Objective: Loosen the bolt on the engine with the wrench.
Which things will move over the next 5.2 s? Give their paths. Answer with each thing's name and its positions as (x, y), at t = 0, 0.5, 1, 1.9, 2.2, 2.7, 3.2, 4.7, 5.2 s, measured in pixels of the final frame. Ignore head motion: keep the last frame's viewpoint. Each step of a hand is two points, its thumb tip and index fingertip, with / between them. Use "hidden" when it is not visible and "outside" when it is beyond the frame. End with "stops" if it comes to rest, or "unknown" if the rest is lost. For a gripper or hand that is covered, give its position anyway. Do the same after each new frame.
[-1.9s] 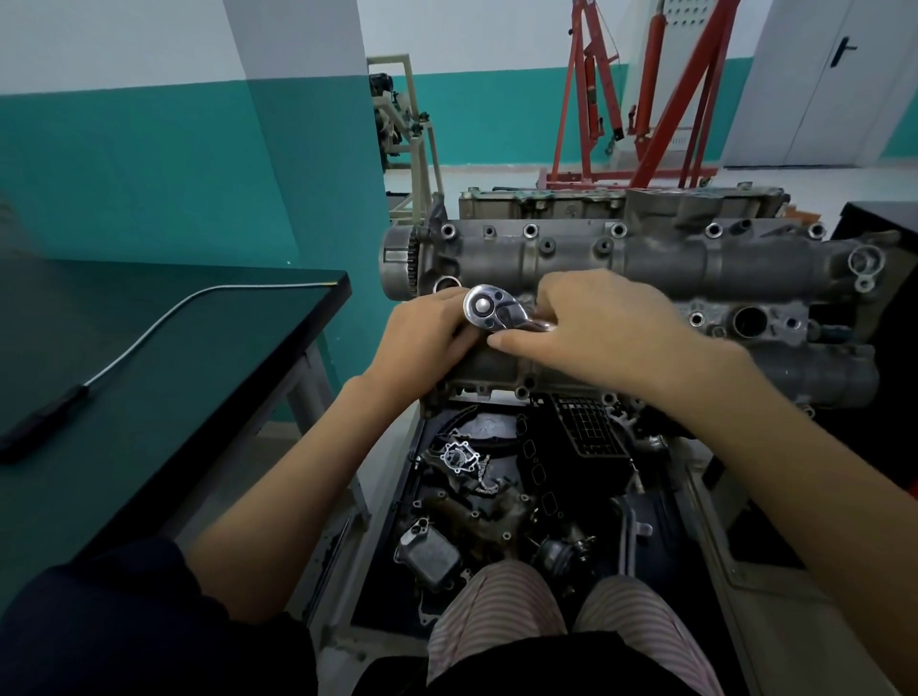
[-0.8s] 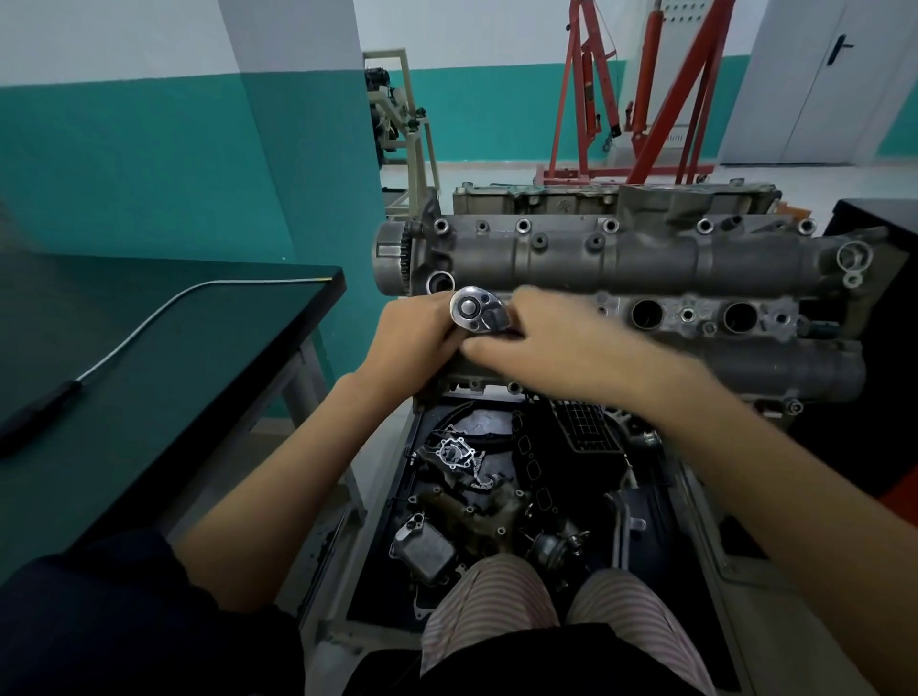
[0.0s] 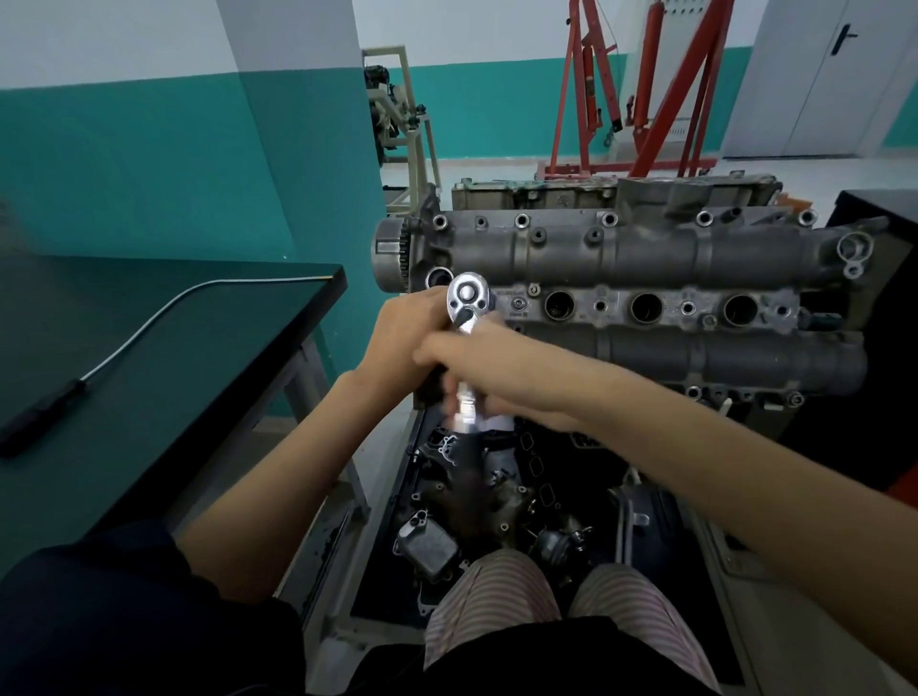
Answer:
ratchet wrench with black and red grip: (466, 416) (456, 416) (448, 413) (604, 322) (502, 421) (510, 413) (487, 419) (448, 419) (488, 414)
left hand: (464, 318)/(459, 327) (471, 314)/(460, 320) (466, 313)/(462, 307) (468, 314)/(459, 317) (473, 311)/(473, 294) (479, 305)/(469, 297) (473, 304)/(469, 310) (475, 314)/(481, 299) (475, 315)/(479, 305)
right hand: (419, 354)/(433, 360) (419, 337)/(423, 358) (403, 362)/(429, 357) (496, 297)/(524, 282) (440, 368)/(466, 360) (445, 362)/(474, 364) (429, 365)/(450, 373) (412, 369)/(437, 340) (414, 375)/(449, 352)

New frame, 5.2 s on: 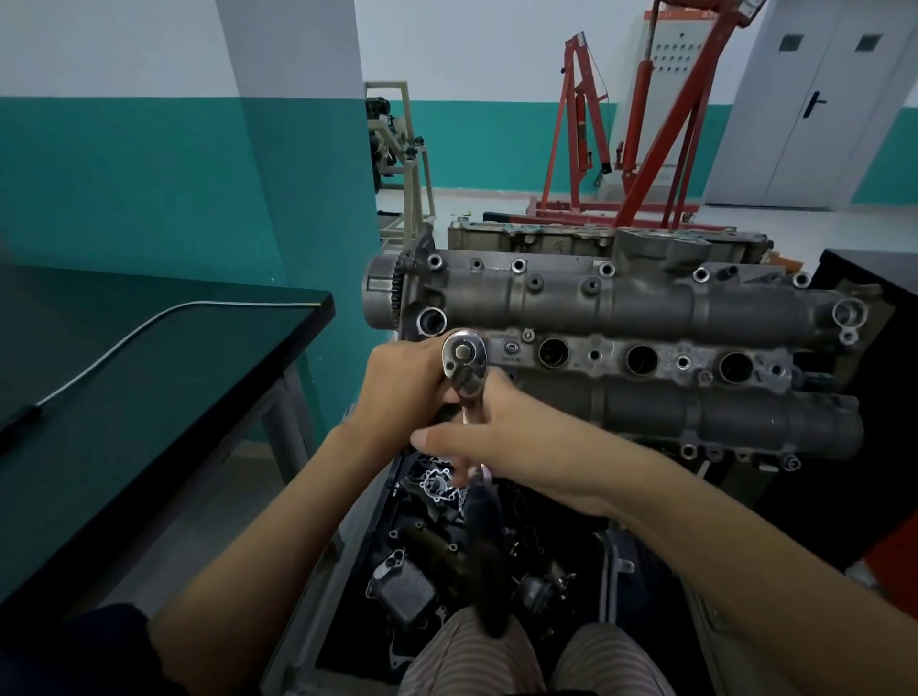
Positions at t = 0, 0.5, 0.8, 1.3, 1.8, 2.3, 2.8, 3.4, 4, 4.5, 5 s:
ratchet wrench with black and red grip: (478, 474) (551, 423) (608, 359) (605, 343) (605, 325) (609, 337) (612, 361) (609, 362) (597, 387) (604, 359) (607, 333)
left hand: (467, 362)/(471, 349) (459, 376)/(455, 387) (464, 359)/(447, 369) (468, 363)/(448, 376) (466, 352)/(446, 370) (463, 360)/(454, 363) (474, 350)/(463, 354) (464, 348)/(456, 357) (464, 355)/(449, 360) (459, 364)/(441, 384) (468, 360)/(450, 376)
right hand: (401, 429)/(439, 402) (427, 385)/(460, 371) (421, 353)/(489, 349) (427, 339)/(492, 351) (411, 335)/(488, 348) (470, 342)/(495, 320) (499, 338)/(513, 338) (515, 363)/(520, 339) (470, 390)/(495, 347) (423, 338)/(488, 359) (419, 341)/(500, 357)

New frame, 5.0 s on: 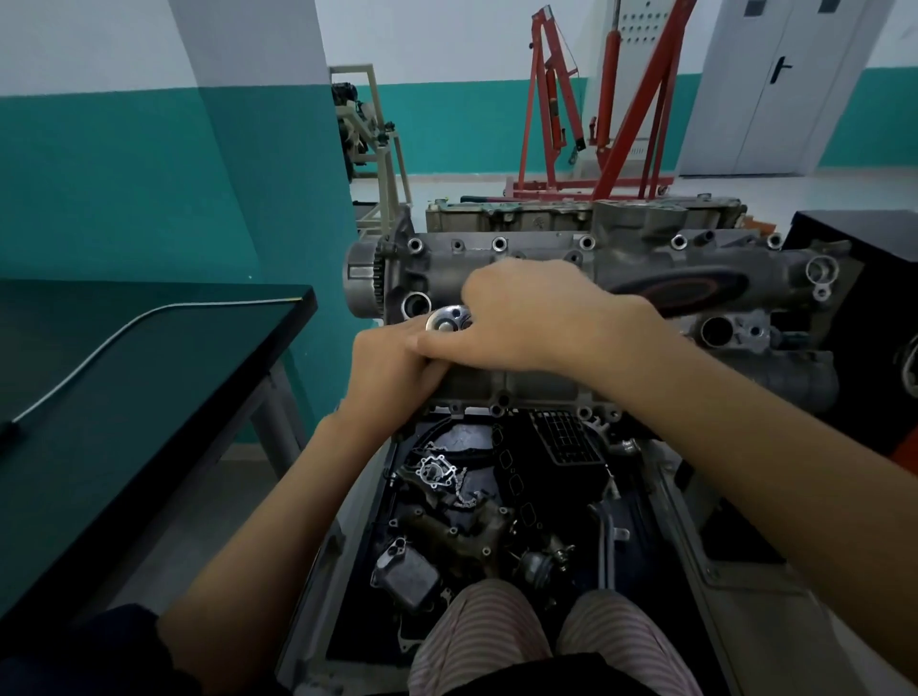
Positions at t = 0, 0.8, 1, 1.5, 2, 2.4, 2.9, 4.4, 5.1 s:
ratchet wrench with black and red grip: (591, 304) (437, 456) (593, 328) (565, 377) (563, 378) (455, 459) (450, 460) (585, 347) (440, 452)
left hand: (455, 343)/(439, 360) (434, 349)/(429, 372) (452, 335)/(457, 352) (437, 343)/(454, 356) (445, 343)/(460, 358) (448, 346)/(458, 336) (453, 336)/(446, 331) (437, 346)/(424, 359) (430, 356)/(428, 371)
right hand: (405, 325)/(488, 336) (403, 313)/(409, 364) (395, 326)/(473, 331) (394, 333)/(450, 356) (392, 335)/(458, 365) (396, 367)/(413, 378) (399, 407)/(416, 405) (407, 336)/(444, 298) (406, 338)/(431, 322)

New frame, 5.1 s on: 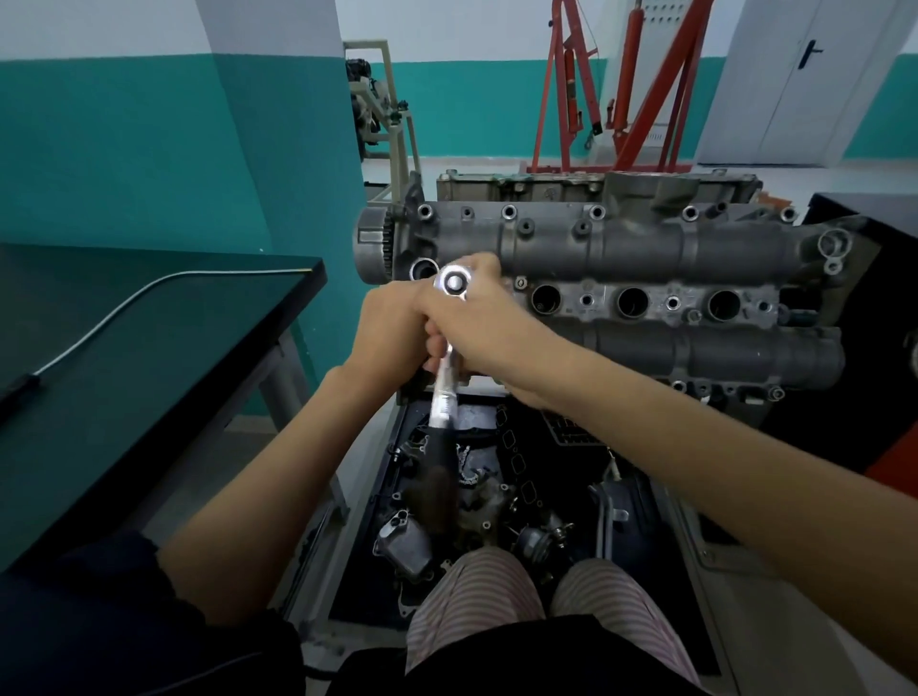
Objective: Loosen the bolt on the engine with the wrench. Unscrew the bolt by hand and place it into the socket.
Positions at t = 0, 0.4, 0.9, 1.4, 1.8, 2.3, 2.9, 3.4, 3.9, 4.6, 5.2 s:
ratchet wrench with black and red grip: (443, 408) (503, 399) (528, 390) (540, 380) (591, 319) (588, 323) (496, 405) (520, 396) (587, 187) (559, 200) (547, 197)
chrome socket extension: hidden hidden hidden hidden hidden hidden hidden hidden (459, 298) (450, 294) (439, 291)
left hand: (436, 319)/(434, 331) (442, 311)/(434, 321) (447, 312)/(434, 323) (451, 307)/(434, 323) (454, 300)/(438, 319) (449, 309)/(438, 314) (455, 304)/(448, 306) (452, 300)/(439, 318) (475, 290)/(476, 284) (469, 291)/(478, 260) (466, 300)/(464, 274)
right hand: (413, 295)/(438, 281) (423, 298)/(447, 276) (426, 312)/(450, 277) (429, 331)/(452, 293) (463, 288)/(480, 264) (433, 294)/(486, 280) (438, 268)/(437, 330) (436, 278)/(445, 315) (502, 186)/(502, 178) (485, 203)/(476, 183) (452, 306)/(461, 296)

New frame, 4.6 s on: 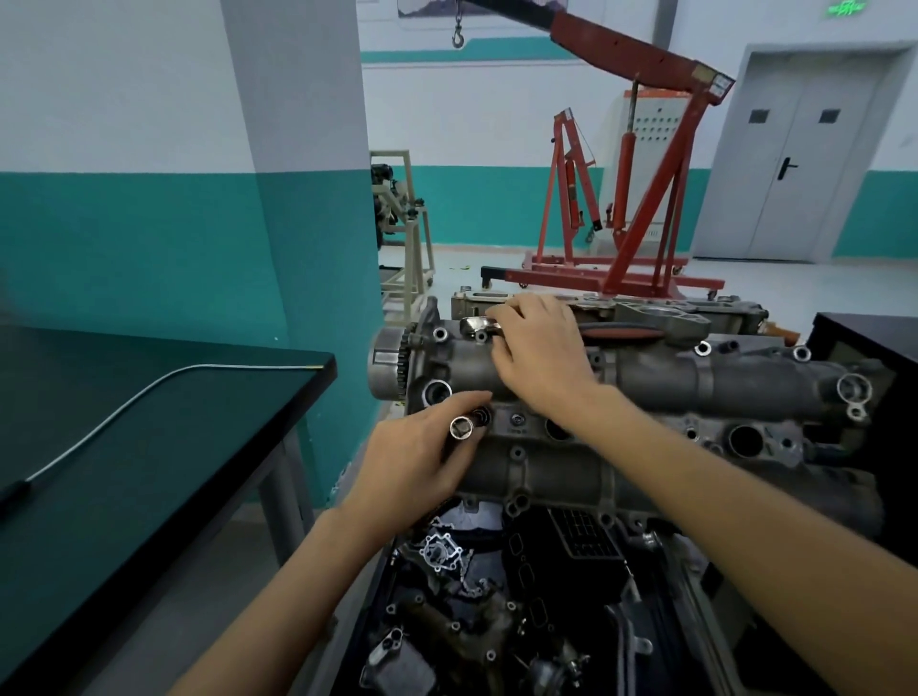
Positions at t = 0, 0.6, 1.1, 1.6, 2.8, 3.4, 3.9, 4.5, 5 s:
left hand: (482, 425)/(491, 391) (478, 433)/(477, 406) (509, 423)/(475, 414) (489, 430)/(465, 425) (496, 422)/(475, 421) (482, 426)/(487, 410) (479, 427)/(478, 414) (484, 418)/(468, 423) (481, 420)/(472, 417)
right hand: (499, 330)/(490, 309) (463, 429)/(472, 423) (462, 428)/(476, 431) (461, 430)/(475, 427) (467, 427)/(475, 434) (472, 429)/(460, 417) (472, 429)/(464, 422) (471, 430)/(462, 404) (471, 427)/(460, 402)

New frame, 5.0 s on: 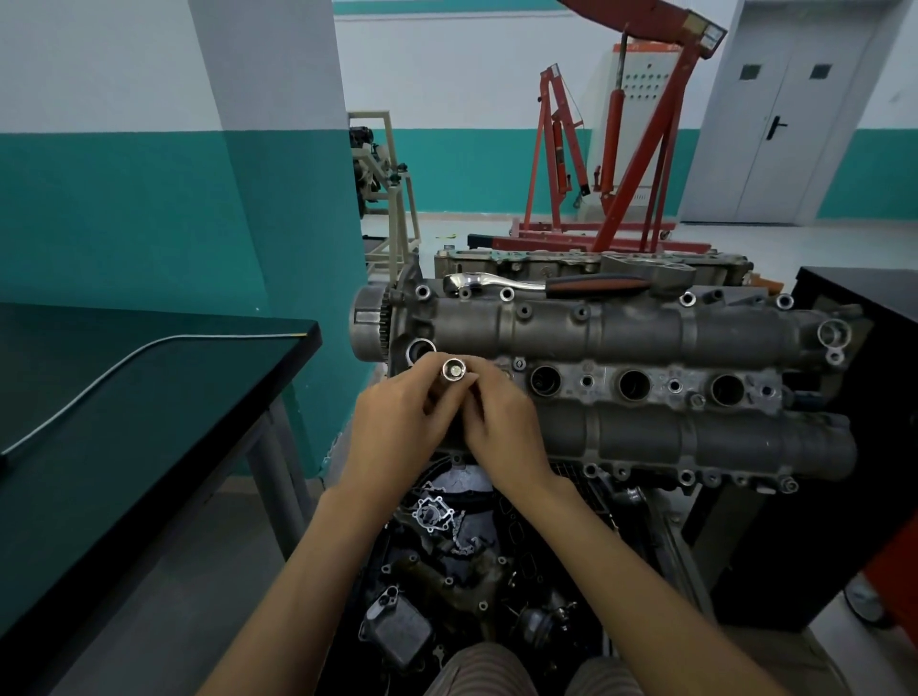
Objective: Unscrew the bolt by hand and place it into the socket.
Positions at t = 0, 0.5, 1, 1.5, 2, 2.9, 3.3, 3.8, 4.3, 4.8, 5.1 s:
left hand: (466, 375)/(457, 372) (470, 375)/(448, 380) (465, 372)/(461, 362) (477, 368)/(442, 371) (478, 378)/(457, 378) (467, 373)/(466, 359) (465, 375)/(464, 351) (469, 377)/(470, 349) (462, 374)/(459, 356) (463, 370)/(462, 362) (459, 381)/(456, 371)
right hand: (457, 383)/(445, 359) (460, 385)/(444, 353) (458, 382)/(449, 350) (455, 383)/(457, 376) (452, 383)/(464, 378) (455, 383)/(443, 353) (456, 380)/(442, 359) (456, 381)/(440, 358) (457, 380)/(443, 350) (457, 379)/(440, 352) (450, 384)/(461, 372)

